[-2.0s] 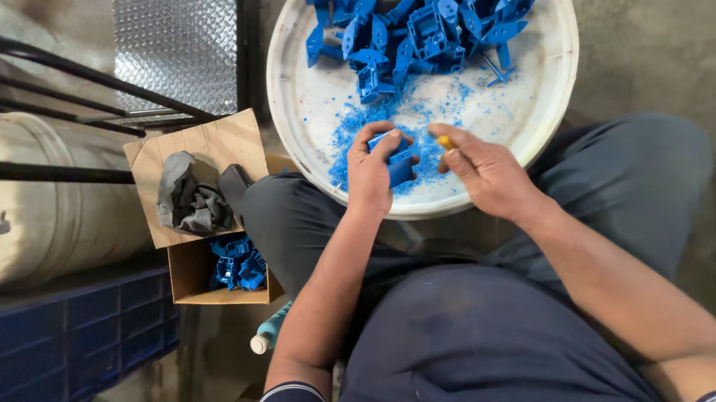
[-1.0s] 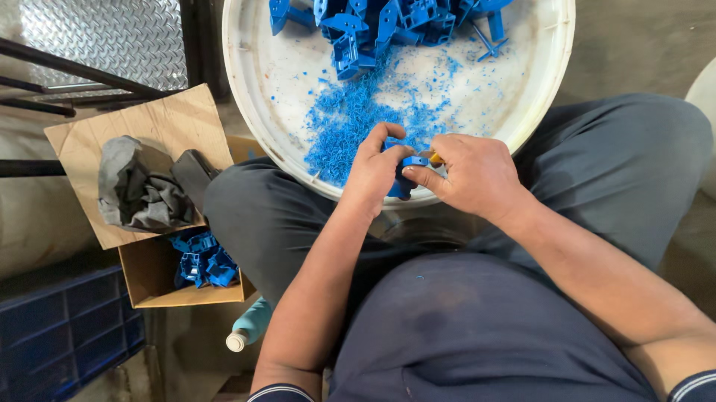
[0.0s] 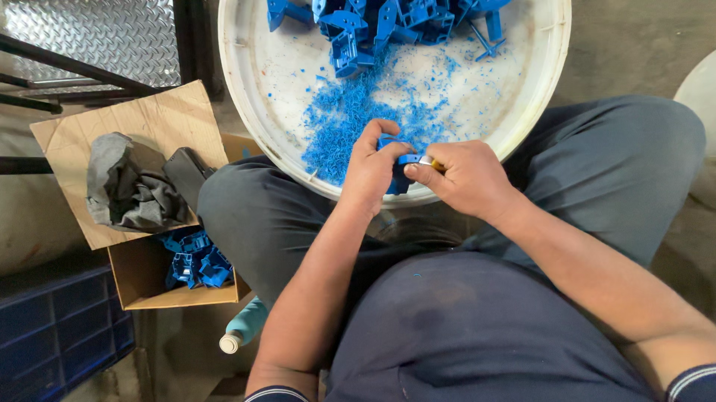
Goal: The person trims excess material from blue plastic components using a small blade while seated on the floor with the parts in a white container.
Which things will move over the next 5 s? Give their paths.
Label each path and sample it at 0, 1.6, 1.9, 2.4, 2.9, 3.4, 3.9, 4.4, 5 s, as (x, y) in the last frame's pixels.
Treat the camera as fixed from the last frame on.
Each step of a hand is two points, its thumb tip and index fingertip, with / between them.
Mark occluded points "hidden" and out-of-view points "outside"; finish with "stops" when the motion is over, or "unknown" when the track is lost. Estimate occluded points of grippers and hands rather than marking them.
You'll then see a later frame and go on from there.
yellow-handled trimming blade: (434, 163) (447, 121) (505, 42) (425, 85) (407, 105) (471, 141) (464, 111) (468, 113) (435, 125)
blue plastic component: (350, 54) (350, 54) (350, 54) (350, 54) (379, 80) (442, 107) (437, 111) (438, 118) (428, 145)
left hand: (405, 147)/(401, 133) (94, 302)/(71, 305) (281, 233)/(251, 198) (324, 106)/(319, 96) (336, 112)/(324, 101) (392, 122)/(374, 102) (425, 133)/(420, 118) (433, 130)/(428, 116) (405, 101)/(412, 110)
right hand: (407, 173)/(435, 177) (440, 141)/(448, 127) (491, 46)/(498, 32) (418, 91)/(406, 63) (410, 109)/(400, 100) (464, 148)/(457, 133) (444, 129)/(447, 94) (439, 127)/(455, 116) (442, 134)/(432, 123)

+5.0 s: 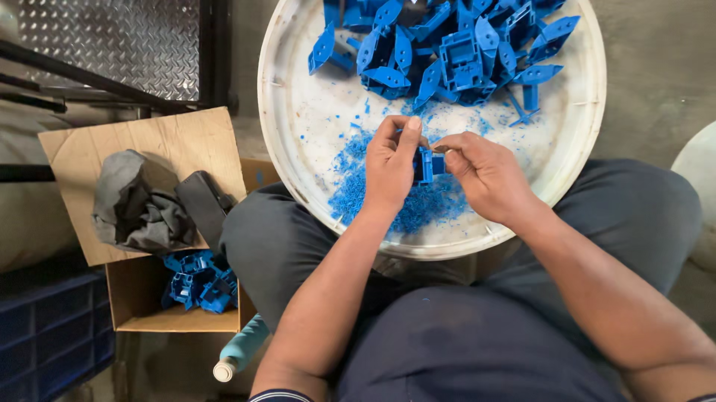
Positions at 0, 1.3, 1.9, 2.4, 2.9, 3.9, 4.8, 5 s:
yellow-handled trimming blade: (441, 148) (450, 164) (444, 170) (447, 165) (446, 175) (449, 173) (451, 179) (450, 183)
left hand: (414, 123)/(419, 132) (429, 141)/(427, 136) (430, 141)/(427, 135) (430, 143)/(429, 137) (430, 140)/(429, 136) (433, 142)/(433, 140) (434, 139)/(431, 137) (432, 139)/(429, 136)
right hand: (446, 157)/(437, 146) (420, 205)/(450, 167) (417, 203)/(449, 172) (418, 208)/(449, 169) (416, 202)/(450, 183) (417, 201)/(454, 180) (418, 201)/(458, 185) (417, 200)/(457, 191)

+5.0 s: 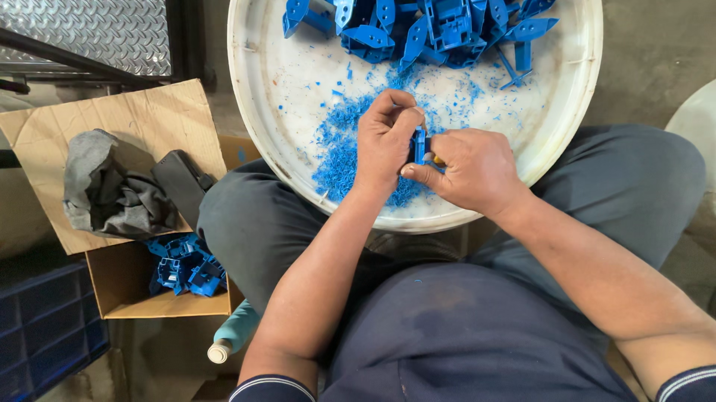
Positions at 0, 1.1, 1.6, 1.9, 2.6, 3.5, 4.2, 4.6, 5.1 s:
yellow-handled trimming blade: (436, 159) (444, 130) (442, 129) (437, 135) (435, 146) (444, 132) (448, 136) (449, 132) (443, 142)
blue plastic component: (418, 147) (417, 142) (419, 144) (420, 145) (420, 147) (421, 115) (418, 138) stops
left hand: (418, 112)/(415, 109) (412, 103)/(413, 128) (417, 104)/(419, 129) (419, 104)/(421, 128) (421, 103)/(414, 134) (409, 127)/(411, 123) (406, 97)/(409, 122) (413, 98)/(411, 127) (414, 98)/(413, 125)
right hand: (402, 177)/(444, 166) (410, 180)/(442, 133) (407, 185)/(442, 135) (404, 183)/(443, 144) (407, 176)/(442, 153) (418, 149)/(452, 149) (413, 182)/(443, 136) (414, 188)/(445, 135) (411, 185)/(447, 146)

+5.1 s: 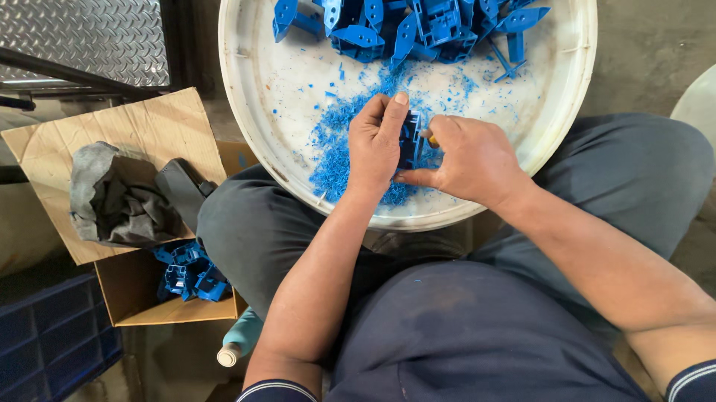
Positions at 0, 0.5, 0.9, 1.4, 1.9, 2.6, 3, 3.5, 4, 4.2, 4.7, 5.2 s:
yellow-handled trimming blade: (432, 138) (428, 147) (432, 147) (432, 153) (430, 160) (430, 136) (430, 151) (430, 139) stops
blue plastic component: (411, 140) (408, 134) (411, 135) (408, 134) (408, 135) (401, 124) (401, 126) (402, 138) stops
left hand: (400, 97)/(401, 123) (397, 93)/(397, 121) (398, 93)/(399, 122) (397, 94)/(397, 123) (390, 95)/(395, 117) (377, 99)/(379, 109) (375, 96)/(382, 111) (382, 96)/(386, 118) stops
right hand: (402, 183)/(436, 143) (400, 176)/(434, 156) (402, 179)/(435, 151) (400, 177)/(436, 155) (401, 180)/(440, 164) (402, 152)/(432, 151) (406, 163)/(430, 155) (401, 172)/(431, 141) stops

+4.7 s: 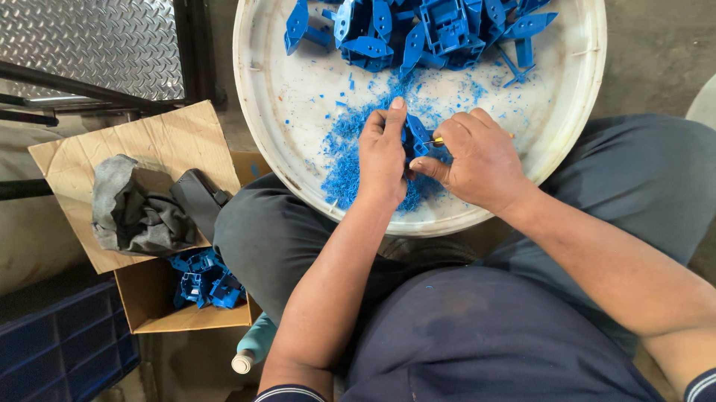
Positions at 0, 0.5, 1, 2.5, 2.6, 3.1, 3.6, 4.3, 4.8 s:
yellow-handled trimming blade: (440, 141) (438, 140) (439, 141) (432, 127) (429, 141) (448, 143) (458, 127) (452, 136) (448, 141)
left hand: (395, 99)/(400, 122) (396, 98)/(400, 123) (396, 101)/(400, 123) (410, 103)/(410, 124) (400, 99)/(402, 117) (397, 100)/(401, 118) (390, 101)/(396, 117) (391, 100)/(397, 113) (361, 99)/(390, 114)
right hand: (411, 170)/(441, 141) (411, 170)/(441, 140) (411, 172)/(442, 142) (436, 129)/(449, 129) (430, 141)/(443, 140) (421, 161)/(438, 139) (439, 138)/(444, 124) (434, 157)/(444, 129) (419, 179)/(439, 140)

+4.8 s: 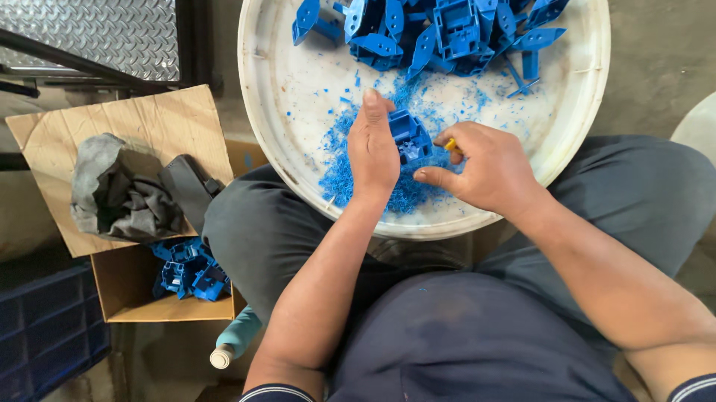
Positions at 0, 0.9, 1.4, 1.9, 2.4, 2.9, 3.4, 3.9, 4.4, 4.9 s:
yellow-handled trimming blade: (450, 144) (442, 158) (454, 174) (482, 188) (471, 158) (448, 152) (445, 152) (439, 166) (438, 178) (456, 160)
blue plastic component: (408, 137) (412, 142) (421, 161) (443, 193) (437, 175) (424, 167) (422, 167) (423, 166) (421, 165) (421, 156)
left hand: (368, 96)/(394, 114) (369, 104)/(401, 120) (403, 118)/(401, 116) (431, 167)/(422, 169) (435, 144)/(434, 138) (418, 122)/(418, 117) (417, 128)/(416, 117) (413, 127)/(412, 120) (411, 126)/(410, 122) (402, 116)/(406, 119)
right hand: (419, 180)/(440, 143) (417, 177)/(448, 167) (433, 190)/(445, 173) (461, 194)/(456, 190) (451, 176)/(457, 172) (417, 213)/(441, 152) (413, 213)/(441, 155) (407, 207)/(450, 175) (406, 201)/(452, 187) (425, 177)/(452, 173)

